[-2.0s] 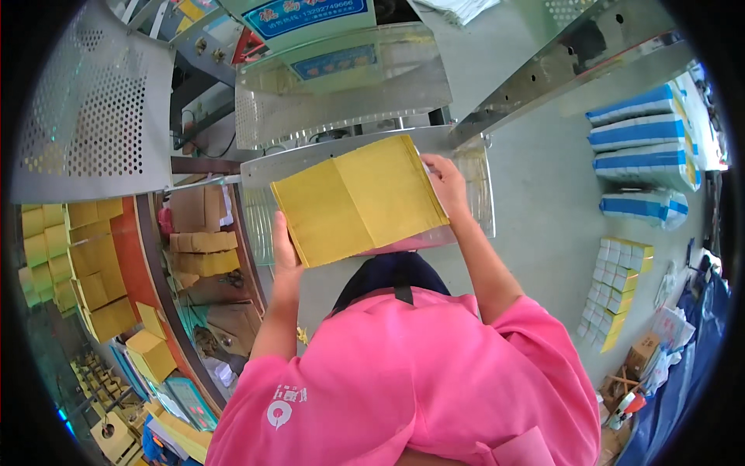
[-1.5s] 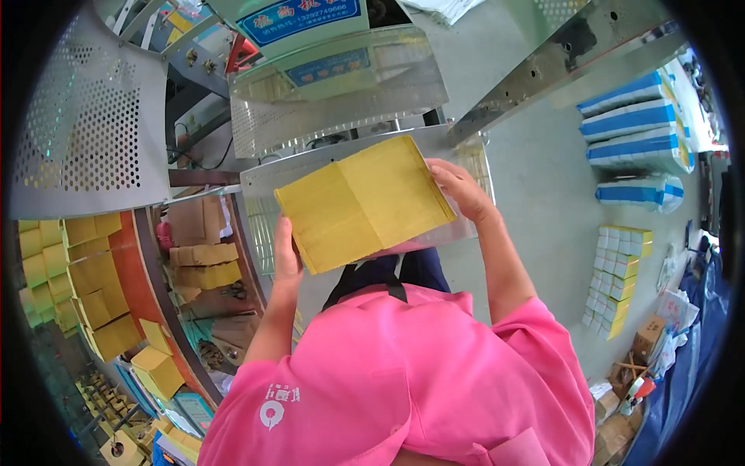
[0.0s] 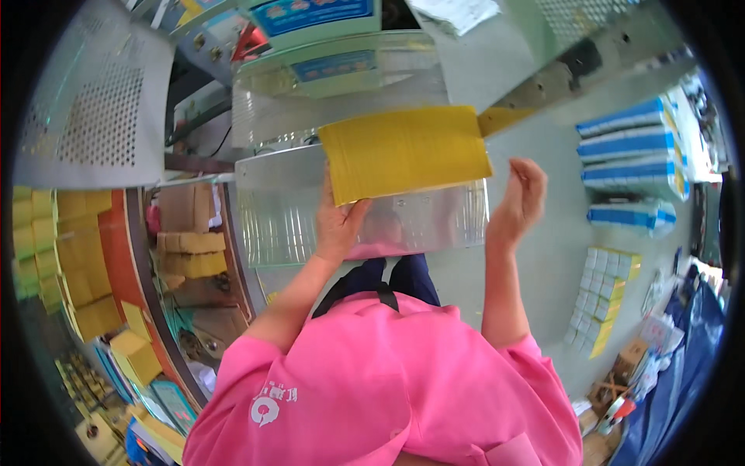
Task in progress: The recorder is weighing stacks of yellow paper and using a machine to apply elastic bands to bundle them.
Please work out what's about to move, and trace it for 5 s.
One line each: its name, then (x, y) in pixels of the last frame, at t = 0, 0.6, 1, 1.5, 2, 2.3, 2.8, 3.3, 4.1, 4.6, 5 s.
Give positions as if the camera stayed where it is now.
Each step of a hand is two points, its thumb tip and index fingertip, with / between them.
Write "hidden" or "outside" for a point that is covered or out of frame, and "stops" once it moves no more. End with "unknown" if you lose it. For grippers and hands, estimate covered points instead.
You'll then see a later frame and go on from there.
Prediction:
stack of yellow paper: (405, 151) (422, 149) (402, 152) (372, 191) (376, 194) (375, 195) (381, 135) (386, 128) (388, 127) (380, 131) (375, 175)
left hand: (370, 198)/(331, 162) (365, 203)/(353, 185) (360, 200)/(346, 177) (308, 185)/(315, 185) (296, 191)/(307, 191) (303, 194)/(311, 181) (314, 138)/(328, 126) (330, 127)/(332, 116) (338, 122)/(350, 125) (324, 130)/(334, 132) (295, 176)/(307, 186)
right hand: (510, 174)/(510, 160) (340, 198)/(326, 154) (473, 186)/(481, 163) (437, 180)/(436, 173) (449, 170)/(438, 169) (446, 168)/(434, 164) (452, 113)/(436, 108) (450, 108)/(432, 111) (440, 116)/(428, 112) (425, 123)/(424, 115) (436, 167)/(444, 172)

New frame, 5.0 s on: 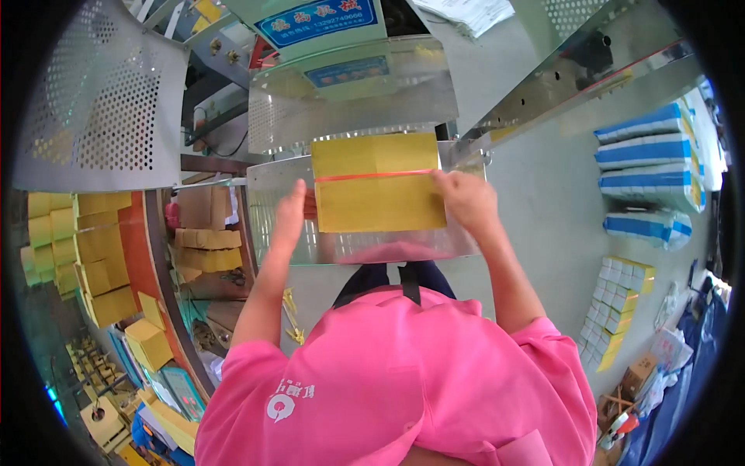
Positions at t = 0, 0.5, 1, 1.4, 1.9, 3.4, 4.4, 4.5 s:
stack of yellow paper: (378, 183) (361, 215) (502, 358) (561, 367) (616, 348) (627, 307) hidden hidden
left hand: (301, 183)/(314, 192) (312, 198)/(327, 192) (505, 325)/(507, 324) (586, 344)/(579, 347) (637, 324)/(629, 330) (624, 304)/(614, 303) (500, 387)/(491, 381) (462, 406)/(456, 402)
right hand: (437, 177)/(447, 181) (419, 209)/(416, 196) (529, 376)/(530, 360) (566, 389)/(566, 377) (624, 366)/(622, 356) (640, 299)/(636, 298) (565, 311)/(566, 309) (552, 302)/(552, 298)

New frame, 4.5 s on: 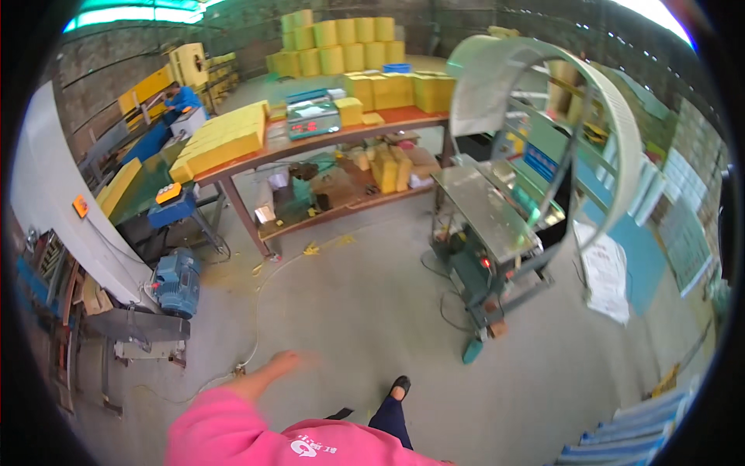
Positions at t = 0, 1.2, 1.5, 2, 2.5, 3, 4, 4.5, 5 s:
left hand: (301, 363)/(300, 361) (323, 115)/(320, 118) (313, 110)/(313, 113) (310, 113)/(310, 118) (310, 111)/(310, 116) (309, 117)/(306, 115) (313, 113)/(313, 116) stops
right hand: (438, 440)/(440, 441) (385, 211)/(384, 215) (346, 131)/(343, 134) (326, 115)/(326, 113) (322, 113)/(323, 112) (323, 115)/(324, 115) (319, 113)/(315, 113) stops

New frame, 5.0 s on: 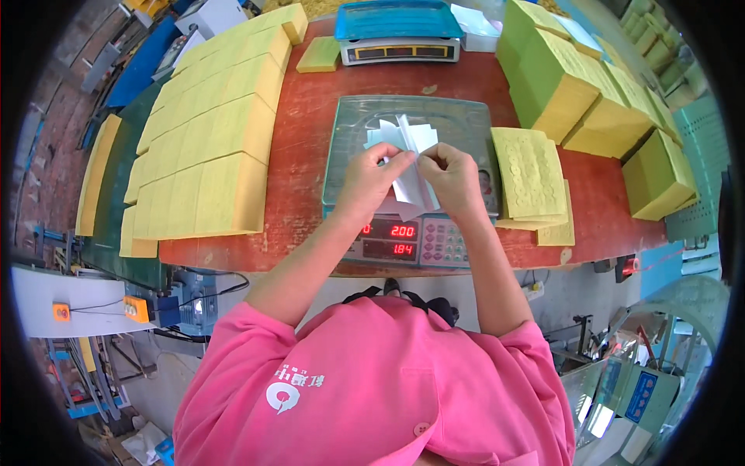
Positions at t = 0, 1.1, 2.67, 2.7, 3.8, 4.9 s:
stack of yellow paper: (654, 177) (654, 177) (654, 177) (654, 177) (643, 177) (620, 329)
white paper sheet: (402, 169) (362, 161) (658, 152) (658, 152) (653, 156) (635, 287)
white paper sheet: (419, 169) (411, 156) (607, 214) (607, 215) (634, 220) (596, 390)
left hand: (409, 159)/(408, 163) (355, 176)/(351, 139) (656, 146)/(650, 118) (656, 147)/(649, 121) (665, 151)/(657, 142) (639, 297)/(646, 280)
right hand: (424, 162)/(423, 163) (430, 166)/(442, 172) (615, 220)/(616, 219) (614, 220)/(616, 219) (642, 223)/(642, 223) (603, 382)/(602, 381)

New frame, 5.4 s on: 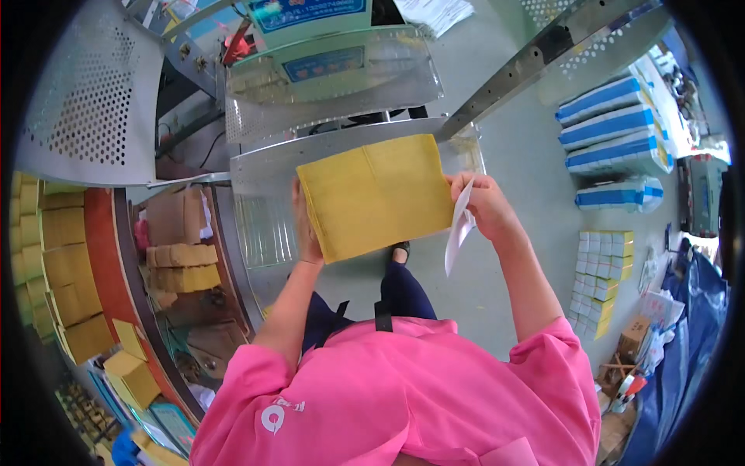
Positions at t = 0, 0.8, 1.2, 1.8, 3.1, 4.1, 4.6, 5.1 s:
stack of yellow paper: (375, 196) (374, 197) (367, 200) (376, 198) (381, 200) (381, 172) (373, 192) (368, 189)
white paper sheet: (459, 227) (479, 175) (440, 202) (450, 179) hidden hidden hidden hidden
left hand: (322, 210)/(313, 186) (294, 204)/(305, 194) (298, 204)/(310, 197) (299, 205)/(306, 196) (300, 202)/(314, 198) (311, 208)/(318, 192) (295, 170)/(314, 190) (282, 187)/(303, 191)
right hand: (456, 197)/(455, 198) (468, 165)/(447, 165) (438, 176)/(430, 173) (457, 171)/(439, 170) (454, 177)/(439, 175) (454, 155)/(446, 142) (438, 157)/(427, 156) (445, 161)/(429, 160)

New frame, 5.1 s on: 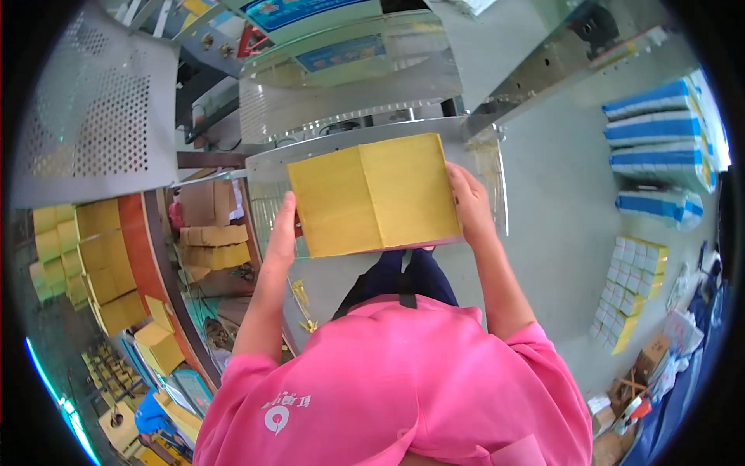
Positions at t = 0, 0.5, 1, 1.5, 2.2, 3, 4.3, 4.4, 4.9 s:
stack of yellow paper: (374, 195) (381, 186) (386, 114) (382, 114) (390, 109) (377, 139) (351, 178) (352, 184) (478, 322)
left hand: (286, 194)/(311, 193) (309, 191)/(332, 176) (324, 113)/(337, 103) (330, 122)/(327, 106) (343, 115)/(349, 108) (322, 145)/(329, 144) (297, 175)/(311, 173) (302, 178)/(315, 177) (483, 285)/(484, 286)
right hand: (453, 172)/(439, 167) (451, 169)/(439, 149) (458, 101)/(447, 97) (447, 99)/(438, 93) (461, 102)/(439, 101) (445, 125)/(429, 120) (414, 151)/(412, 151) (415, 164)/(409, 167) (510, 333)/(506, 322)

